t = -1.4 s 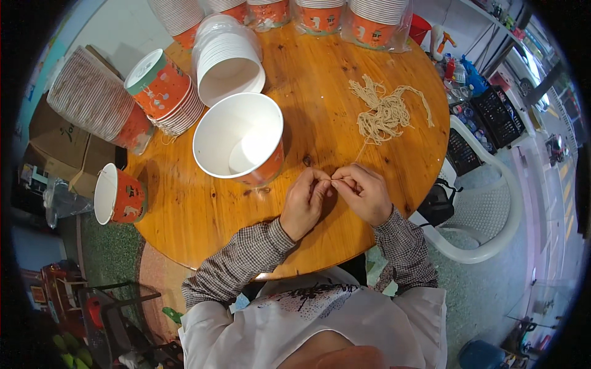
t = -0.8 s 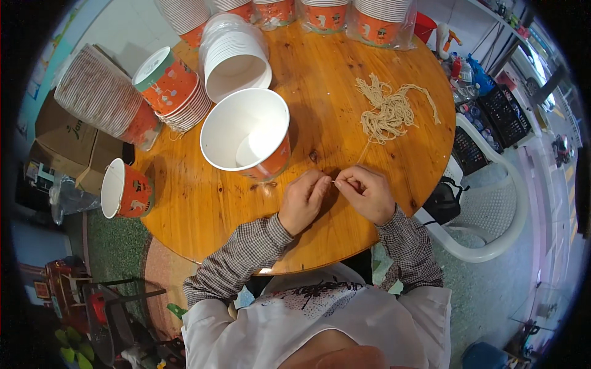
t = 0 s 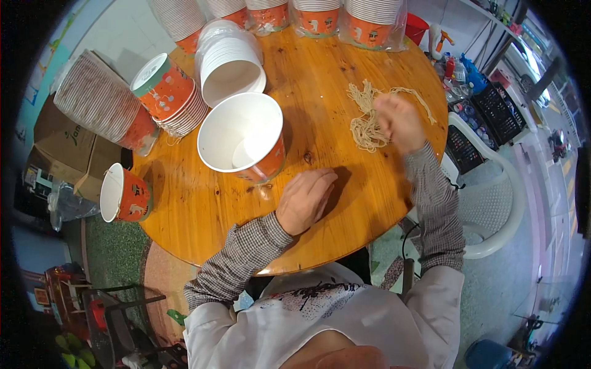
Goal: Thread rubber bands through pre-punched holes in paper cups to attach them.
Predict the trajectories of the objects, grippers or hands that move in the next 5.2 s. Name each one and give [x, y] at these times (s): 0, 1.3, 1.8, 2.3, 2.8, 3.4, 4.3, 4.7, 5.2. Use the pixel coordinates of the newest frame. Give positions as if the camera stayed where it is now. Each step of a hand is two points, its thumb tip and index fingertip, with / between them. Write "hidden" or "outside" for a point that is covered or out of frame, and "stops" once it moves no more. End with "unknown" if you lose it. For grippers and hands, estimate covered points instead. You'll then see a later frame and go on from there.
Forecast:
orange paper bucket with white interior: [244, 139] [241, 130] [232, 142] [222, 151] [226, 153] [226, 155] [228, 151] [230, 151] [225, 152]
single strand of beige string: [379, 115] [318, 149] [316, 168] [298, 184] [297, 181] [299, 182] stops
left hand: [330, 187]/[334, 175] [277, 155]/[271, 136] [223, 181]/[222, 169] [231, 180]/[222, 164] [236, 185]/[225, 161] [239, 187]/[227, 165] [242, 187]/[233, 177] [242, 184]/[235, 173] [243, 181]/[234, 174]
right hand: [375, 103]/[374, 108] [328, 126]/[327, 127] [268, 158]/[271, 152] [247, 173]/[249, 167] [243, 180]/[246, 173] [246, 182]/[249, 176] [248, 176]/[251, 171] stops

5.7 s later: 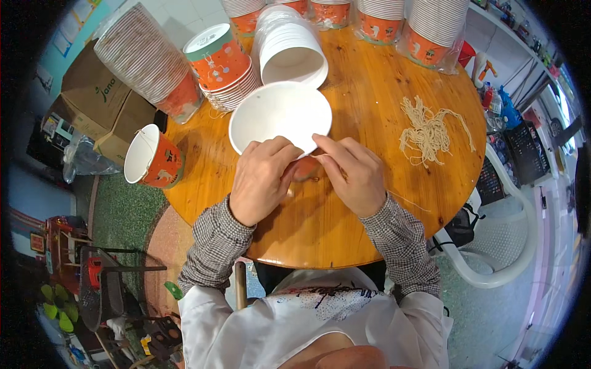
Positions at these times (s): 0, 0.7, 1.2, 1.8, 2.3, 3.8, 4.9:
orange paper bucket with white interior: [282, 126] [314, 130] stops
single strand of beige string: [360, 177] [353, 175] [359, 178] [362, 176] [366, 166] [357, 160] [352, 164]
left hand: [296, 166]/[298, 157] [306, 155]/[304, 145] [329, 153]/[325, 152] [331, 155]/[328, 153] [326, 137]/[323, 140] [341, 141]/[339, 145] [345, 139]/[349, 141]
right hand: [326, 158]/[323, 140] [316, 156]/[309, 150] [333, 147]/[327, 139] [339, 139]/[345, 150] [383, 167]/[382, 161] [374, 147]/[377, 145] [356, 142]/[354, 134]

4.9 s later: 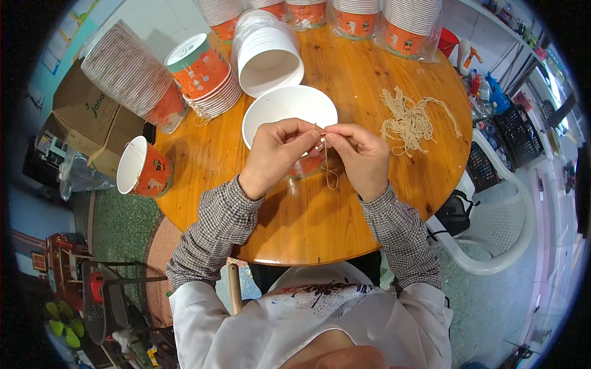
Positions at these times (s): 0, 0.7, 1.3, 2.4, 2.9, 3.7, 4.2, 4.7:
orange paper bucket with white interior: [291, 126] [291, 126] [291, 126] [291, 126] [291, 126] [283, 141] [281, 129] [281, 129]
single strand of beige string: [327, 159] [328, 159] [327, 158] [327, 150] [330, 152] [357, 177] [352, 139] [349, 154]
left hand: [317, 134]/[322, 136] [317, 140]/[316, 134] [313, 132]/[322, 138] [302, 140]/[301, 139] [327, 159]/[324, 151] [306, 173]/[306, 169] [255, 165]/[260, 149] [342, 187]/[368, 192]
right hand: [330, 137]/[328, 129] [333, 138]/[331, 132] [328, 139]/[330, 129] [347, 140]/[343, 141] [337, 144]/[334, 143] [404, 166]/[414, 130] [451, 138]/[434, 123] [406, 147]/[392, 137]

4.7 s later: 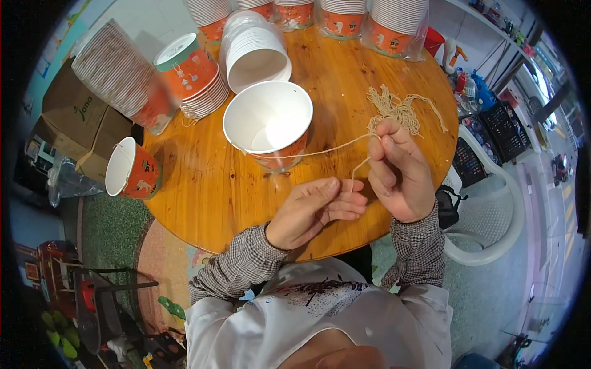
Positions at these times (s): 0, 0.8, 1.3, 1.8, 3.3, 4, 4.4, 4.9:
orange paper bucket with white interior: [270, 125] [270, 125] [270, 125] [270, 125] [280, 142] [281, 142] [280, 144] [266, 142]
single strand of beige string: [340, 147] [329, 200] [326, 196] [321, 164] [291, 119] [291, 130] [292, 146] [309, 143]
left hand: [332, 180]/[358, 185] [324, 193]/[321, 187] [322, 188]/[314, 191] [320, 196]/[318, 192] [279, 173]/[280, 163] [284, 181]/[285, 172] [298, 168]/[303, 159] [300, 169]/[299, 167]
right hand: [395, 138]/[381, 129] [335, 190]/[333, 188] [333, 192]/[332, 192] [337, 176]/[337, 175] [321, 152]/[317, 150] [310, 162]/[313, 158] [316, 168]/[319, 164] [331, 166]/[331, 158]

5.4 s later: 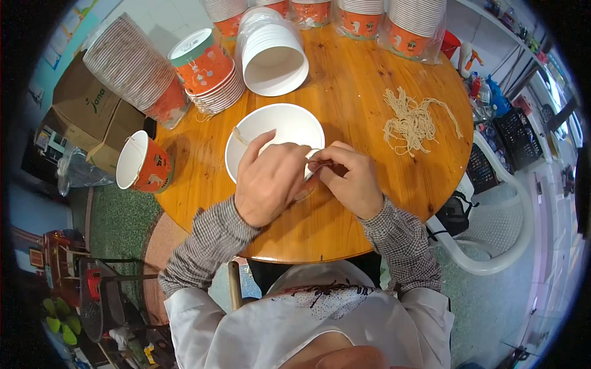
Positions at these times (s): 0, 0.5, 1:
single strand of beige string: [309, 157] [314, 159] [329, 124]
left hand: [309, 175]/[310, 155] [316, 167]/[318, 157] [315, 158]/[311, 158]
right hand: [319, 169]/[315, 159] [320, 161]/[317, 156] [352, 148]/[352, 141]

